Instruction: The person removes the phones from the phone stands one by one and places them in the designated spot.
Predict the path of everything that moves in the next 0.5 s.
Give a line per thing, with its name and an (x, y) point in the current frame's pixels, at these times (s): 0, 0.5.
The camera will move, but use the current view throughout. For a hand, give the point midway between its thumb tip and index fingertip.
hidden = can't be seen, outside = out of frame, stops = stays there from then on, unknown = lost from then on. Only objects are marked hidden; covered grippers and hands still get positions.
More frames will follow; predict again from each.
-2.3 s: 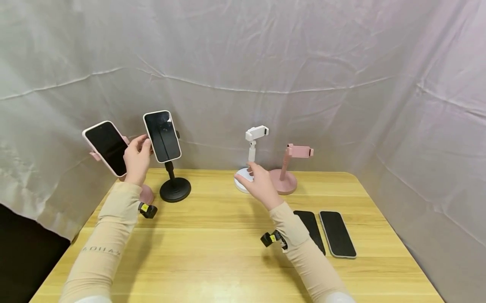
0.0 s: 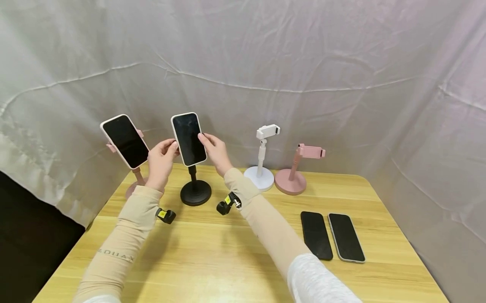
phone in white case: (189, 139) (199, 142)
left hand: (178, 141) (188, 144)
right hand: (202, 135) (211, 138)

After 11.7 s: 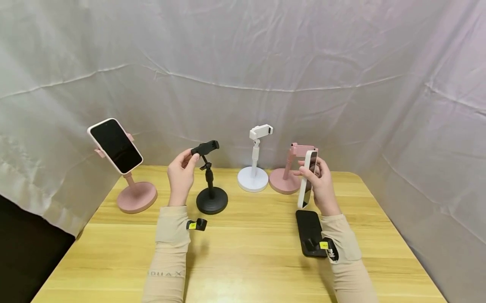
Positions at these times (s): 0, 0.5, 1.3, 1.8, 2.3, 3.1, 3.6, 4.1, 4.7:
phone in white case: (308, 179) (319, 187) (349, 201) (367, 211) (370, 222) (371, 229) (369, 231) (367, 232) (365, 233)
black phone stand: (210, 178) (207, 171) (203, 162) (202, 158) stops
left hand: (197, 152) (195, 145) (192, 137) (191, 134) (190, 134) (189, 137) (182, 140) (168, 144) (146, 150)
right hand: (305, 162) (316, 171) (347, 187) (364, 195) (366, 208) (370, 217) (367, 220) (364, 220) (362, 219)

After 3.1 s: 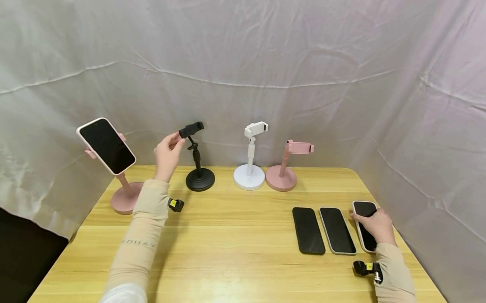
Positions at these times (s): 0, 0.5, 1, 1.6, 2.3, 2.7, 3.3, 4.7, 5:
left hand: (183, 136) (176, 139) (160, 144) (138, 150) (115, 155) (99, 156) (93, 154) (95, 149) (95, 149)
right hand: (366, 213) (363, 217) (360, 217) (359, 215) (344, 193) (318, 186) (274, 181) (201, 174) (185, 167)

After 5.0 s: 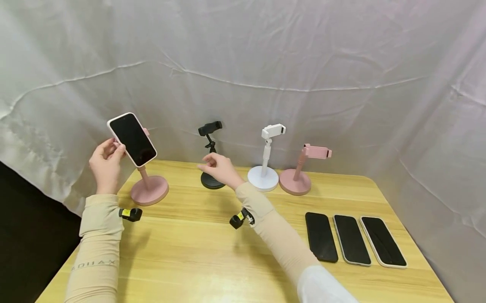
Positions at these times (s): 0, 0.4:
right hand: (202, 164) (189, 157)

